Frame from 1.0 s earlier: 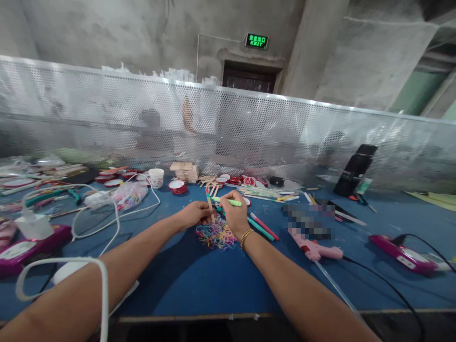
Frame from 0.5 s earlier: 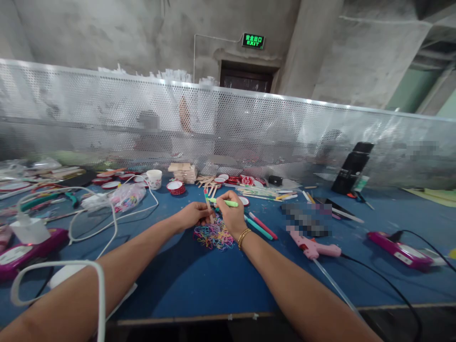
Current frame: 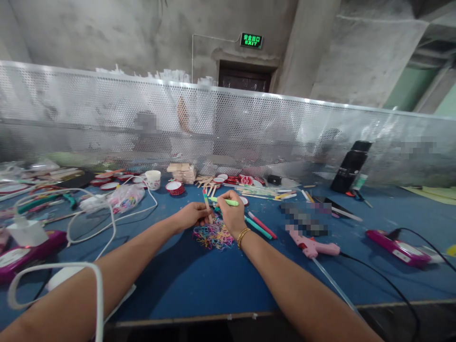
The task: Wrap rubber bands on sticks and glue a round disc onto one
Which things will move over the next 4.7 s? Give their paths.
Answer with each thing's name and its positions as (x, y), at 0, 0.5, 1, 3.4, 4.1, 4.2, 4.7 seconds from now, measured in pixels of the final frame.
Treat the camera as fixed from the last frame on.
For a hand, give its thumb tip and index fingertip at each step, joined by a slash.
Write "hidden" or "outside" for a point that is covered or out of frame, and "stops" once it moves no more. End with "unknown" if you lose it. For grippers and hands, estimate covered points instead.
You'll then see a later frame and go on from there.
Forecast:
white folded tissue: (91, 287) (91, 287) (91, 287) (89, 294) (140, 298) stops
left hand: (219, 211)/(213, 217) (217, 206)/(213, 214) (217, 210)/(210, 218) (134, 278)/(128, 280) (201, 211)/(202, 215) (200, 201)/(200, 207) (211, 206)/(208, 211)
right hand: (221, 199)/(221, 202) (223, 193)/(219, 193) (212, 203)/(216, 196) (217, 199)/(222, 194) (214, 200)/(219, 195) stops

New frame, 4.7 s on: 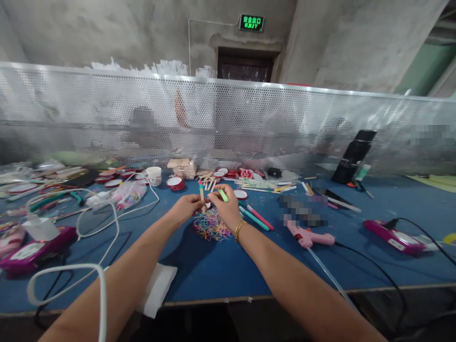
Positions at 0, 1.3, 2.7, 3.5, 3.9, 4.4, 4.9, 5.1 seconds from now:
wooden craft stick with colored stripes: (202, 197) (202, 196) (205, 198) (203, 197) (202, 198) (209, 203) (205, 199) (206, 200)
lime green marker: (222, 194) (246, 220) hidden (256, 229) stops
white marker with green end: hidden (242, 224) (241, 223) (231, 211) (221, 203) (221, 197) (219, 203) (230, 204)
left hand: (209, 201)/(207, 205) (207, 203)/(205, 210) (208, 205)/(207, 212) (207, 205)/(207, 212) (210, 205)/(208, 211) (216, 210)/(215, 216) (215, 205)/(213, 212) (216, 205)/(214, 210)
right hand: (212, 194)/(215, 188) (254, 225)/(257, 227) (243, 219)/(248, 221) (230, 208)/(234, 214) (219, 202)/(224, 204) (222, 194)/(226, 197) (218, 203)/(216, 197) (222, 198)/(223, 201)

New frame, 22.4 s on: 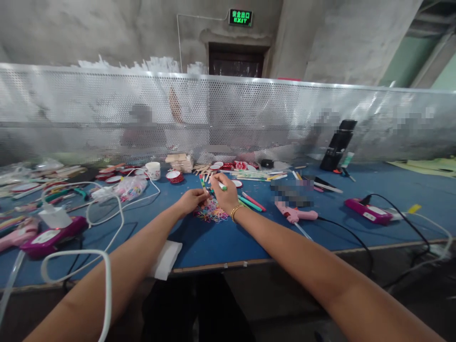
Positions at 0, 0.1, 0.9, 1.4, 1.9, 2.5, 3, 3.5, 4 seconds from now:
white marker with green end: (221, 184) (222, 184) (216, 190) stops
right hand: (214, 179)/(211, 182) (215, 179)/(213, 180) (212, 188)/(213, 191) stops

